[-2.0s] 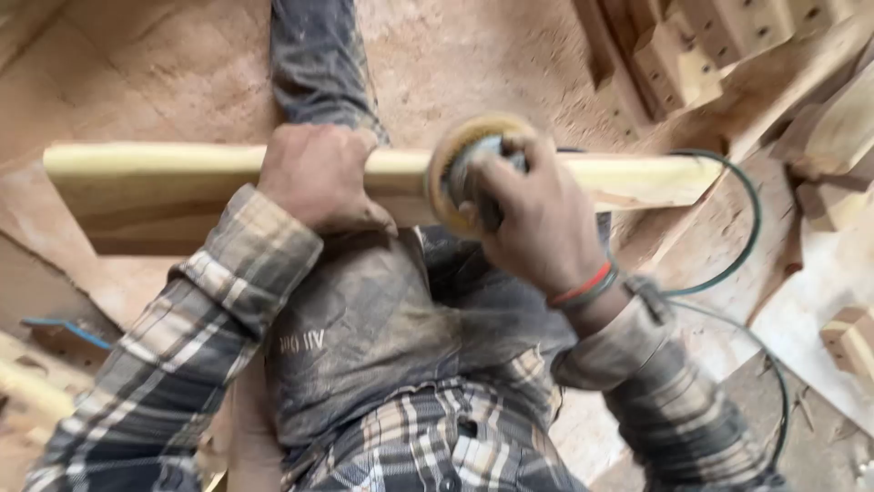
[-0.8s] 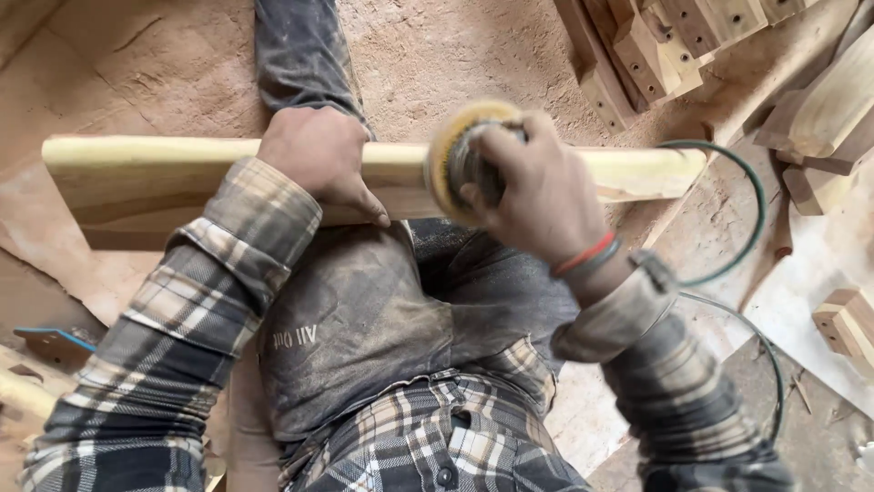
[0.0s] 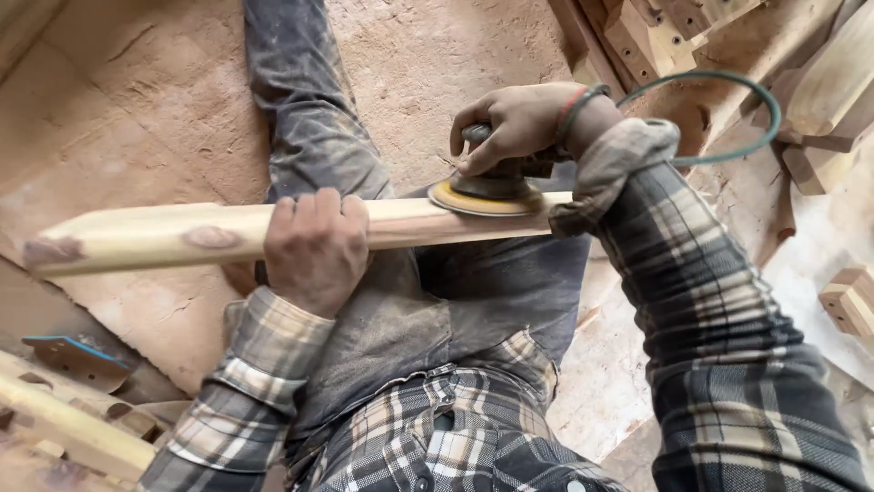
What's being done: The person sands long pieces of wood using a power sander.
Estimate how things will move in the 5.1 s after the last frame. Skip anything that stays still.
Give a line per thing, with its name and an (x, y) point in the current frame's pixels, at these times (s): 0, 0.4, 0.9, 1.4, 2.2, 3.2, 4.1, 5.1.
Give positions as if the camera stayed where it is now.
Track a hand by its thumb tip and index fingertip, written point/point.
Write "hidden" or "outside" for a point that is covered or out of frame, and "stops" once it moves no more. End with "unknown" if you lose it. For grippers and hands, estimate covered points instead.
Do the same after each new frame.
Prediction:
long tapered wooden plank: (335, 228) (359, 197) (356, 196) (325, 225) (363, 193) (363, 197) (340, 206) (373, 184)
power sander with yellow disc and green hose: (486, 178) (491, 159) (494, 154) (491, 184) (535, 151) (539, 161) (531, 156) (535, 154)
left hand: (354, 201)/(341, 223) (374, 229)/(330, 178) (381, 241)/(332, 184) (360, 205)/(348, 222) (376, 232)/(341, 176) (371, 232)/(333, 181) (395, 224)/(343, 191) (393, 229)/(344, 166)
right hand: (464, 176)/(462, 154) (482, 171)/(500, 119) (483, 176)/(497, 129) (476, 191)/(464, 154) (525, 172)/(547, 122) (525, 178)/(543, 130) (516, 160)/(528, 118) (520, 186)/(541, 141)

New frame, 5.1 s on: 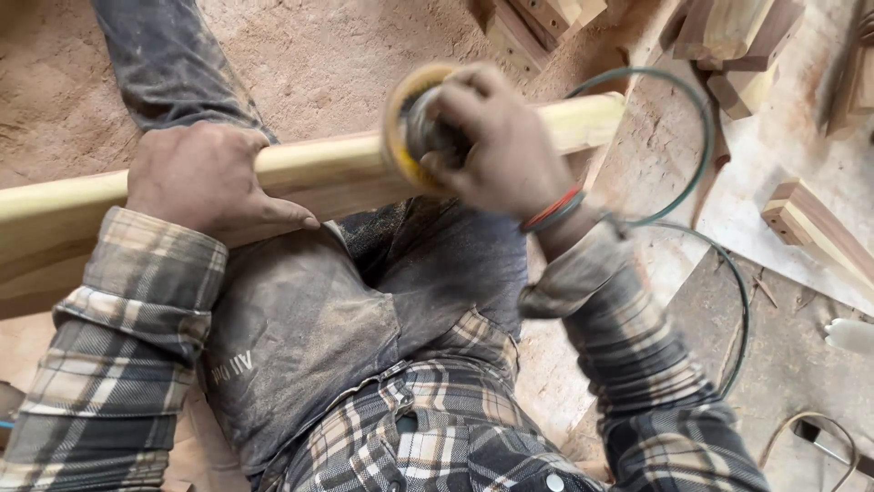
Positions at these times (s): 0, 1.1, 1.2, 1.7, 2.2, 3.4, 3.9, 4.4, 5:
long tapered wooden plank: (280, 189) (239, 223) (230, 228) (165, 240) (175, 226) (169, 217) (182, 194) (211, 190) (219, 221)
power sander with yellow disc and green hose: (434, 127) (495, 147) (486, 153) (381, 190) (378, 176) (381, 163) (394, 157) (390, 140) (436, 161)
left hand: (311, 232)/(245, 176) (361, 182)/(352, 194) (350, 180)/(338, 199) (258, 223)/(248, 186) (271, 202)/(262, 207) (313, 186)/(270, 203) (320, 228)/(268, 185) (322, 226)/(277, 145) (290, 186)/(269, 211)
right hand: (428, 163)/(436, 112) (493, 159)/(503, 109) (484, 164)/(487, 114) (378, 194)/(363, 150) (358, 184)/(361, 144) (369, 162)/(355, 129) (381, 166)/(376, 116) (386, 171)/(387, 127) (420, 162)/(415, 129)

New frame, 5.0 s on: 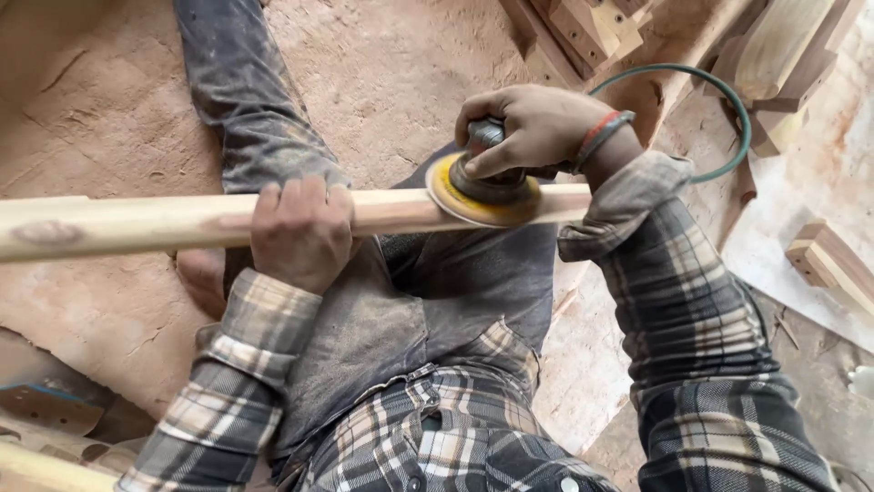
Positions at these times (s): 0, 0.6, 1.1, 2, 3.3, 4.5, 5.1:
long tapered wooden plank: (280, 219) (290, 186) (285, 229) (256, 201) (315, 201) (327, 226) (328, 221)
power sander with yellow disc and green hose: (485, 175) (505, 165) (522, 187) (562, 179) (545, 194) (545, 223) (542, 230)
left hand: (346, 191)/(325, 213) (361, 227)/(321, 171) (347, 200)/(330, 219) (376, 239)/(344, 180) (380, 252)/(356, 195) (423, 208)/(411, 219) (438, 231)/(423, 228)
right hand: (470, 175)/(466, 145) (494, 195)/(508, 148) (506, 183)/(503, 154) (553, 200)/(578, 160) (542, 208)/(551, 170) (550, 229)/(560, 212) (550, 238)/(536, 200)

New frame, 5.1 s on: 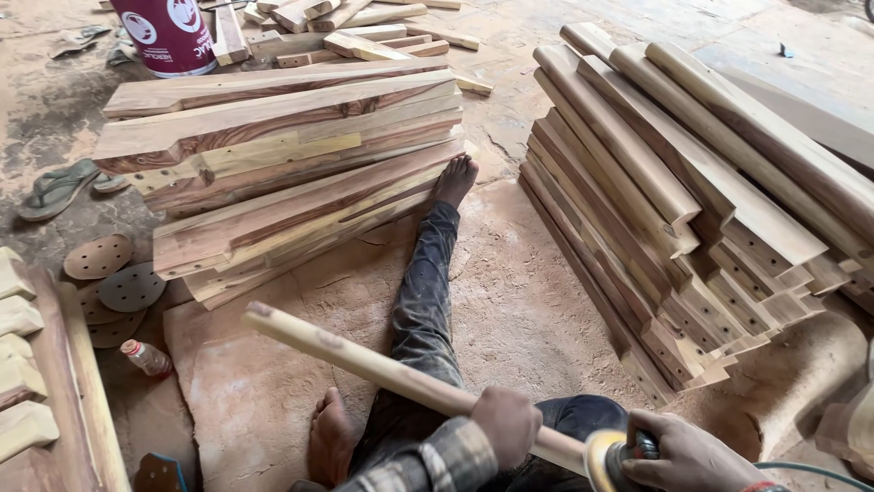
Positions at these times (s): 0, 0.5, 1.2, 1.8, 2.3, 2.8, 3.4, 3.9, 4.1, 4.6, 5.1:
long tapered wooden plank: (444, 398) (447, 381) (445, 404) (453, 376) (447, 373) (446, 397) (459, 375) (451, 377) (445, 386) (446, 394) (440, 378)
power sander with yellow disc and green hose: (621, 462) (622, 454) (649, 475) (647, 459) (642, 453) (672, 475) (652, 458) (652, 459) (662, 475) (678, 480) (668, 467)
left hand: (527, 435)/(515, 431) (526, 442)/(515, 401) (518, 427)/(511, 421) (527, 446)/(523, 406) (520, 443)/(515, 410) (522, 421)/(510, 420) (528, 437)/(514, 399) (527, 444)/(525, 407) (522, 426)/(523, 417) (526, 427)/(517, 424) (525, 442)/(526, 406)
right hand: (628, 469)/(617, 434) (616, 461)/(626, 420) (645, 467)/(653, 458) (641, 463)/(656, 436) (641, 447)/(656, 421) (653, 462)/(663, 454) (643, 464)/(663, 439) (646, 454)/(667, 432) (658, 454)/(670, 441) (665, 468)/(667, 459) (663, 472)/(680, 448)

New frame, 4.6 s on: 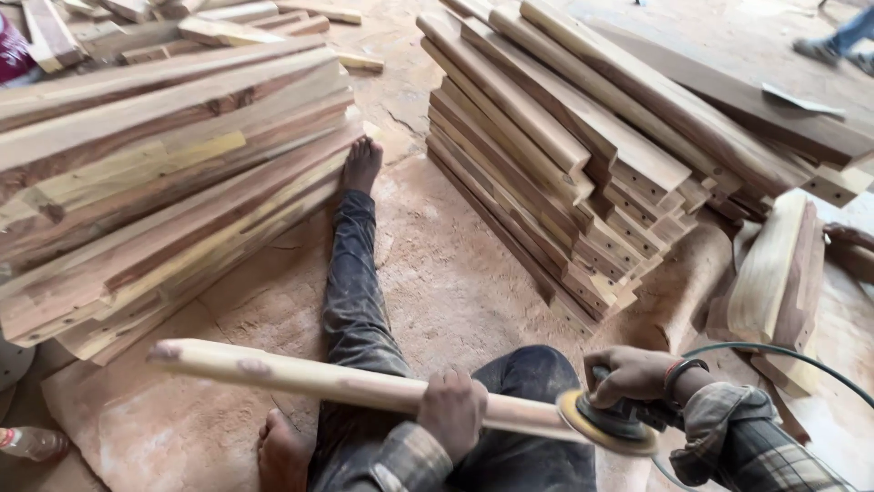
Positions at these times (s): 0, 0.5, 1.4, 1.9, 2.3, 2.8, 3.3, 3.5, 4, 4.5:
long tapered wooden plank: (389, 394) (379, 379) (390, 388) (389, 374) (382, 371) (379, 371) (364, 381) (349, 369) (350, 379) (336, 396)
power sander with yellow disc and green hose: (609, 413) (599, 404) (615, 405) (622, 400) (613, 399) (609, 424) (603, 443) (605, 472) (603, 437) (606, 430)
left hand: (472, 403)/(463, 403) (471, 418)/(469, 384) (460, 388)/(453, 394) (465, 408)/(451, 380) (459, 413)/(452, 376) (457, 413)/(448, 373) (458, 414)/(458, 383) (453, 406)/(450, 376) (459, 429)/(451, 392) (465, 431)/(456, 408)
right hand: (597, 405)/(598, 396) (595, 410)/(606, 384) (600, 396)/(597, 391) (618, 397)/(628, 385) (602, 417)/(623, 404) (599, 441)/(619, 421) (599, 448)/(607, 415) (603, 467)/(611, 430) (591, 450)/(604, 423) (593, 416)/(602, 404)

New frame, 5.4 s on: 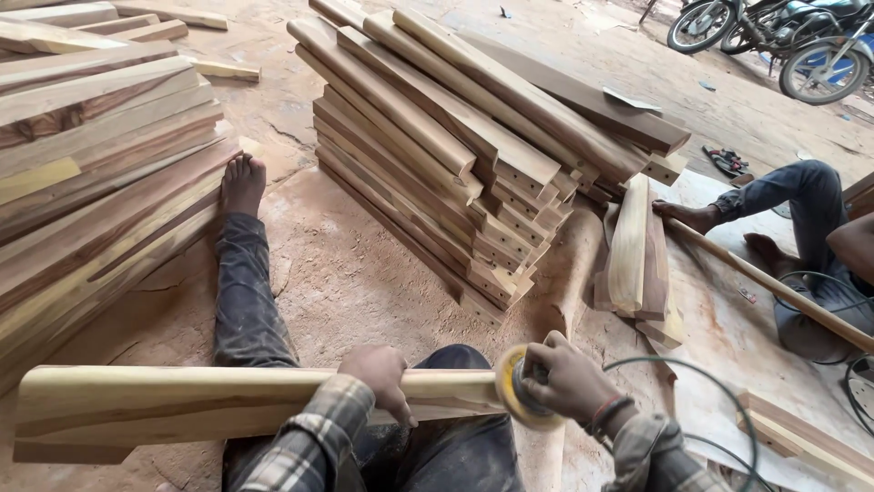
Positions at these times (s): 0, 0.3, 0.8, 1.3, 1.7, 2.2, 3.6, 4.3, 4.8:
long tapered wooden plank: (280, 402) (286, 399) (292, 389) (290, 405) (295, 409) (291, 405) (343, 393) (309, 401) (317, 402)
power sander with yellow disc and green hose: (530, 385) (532, 390) (567, 455) (553, 453) hidden hidden hidden hidden (546, 435)
left hand: (410, 427)/(393, 395) (407, 419)/(397, 383) (410, 413)/(394, 378) (421, 428)/(391, 390) (478, 414)/(454, 399) (531, 413)/(510, 400) outside outside/(12, 475) outside
right hand: (524, 386)/(531, 370) (530, 397)/(538, 383) (566, 459)/(565, 439) (558, 429)/(570, 410) (572, 391)/(548, 378) (571, 386)/(548, 381) unknown

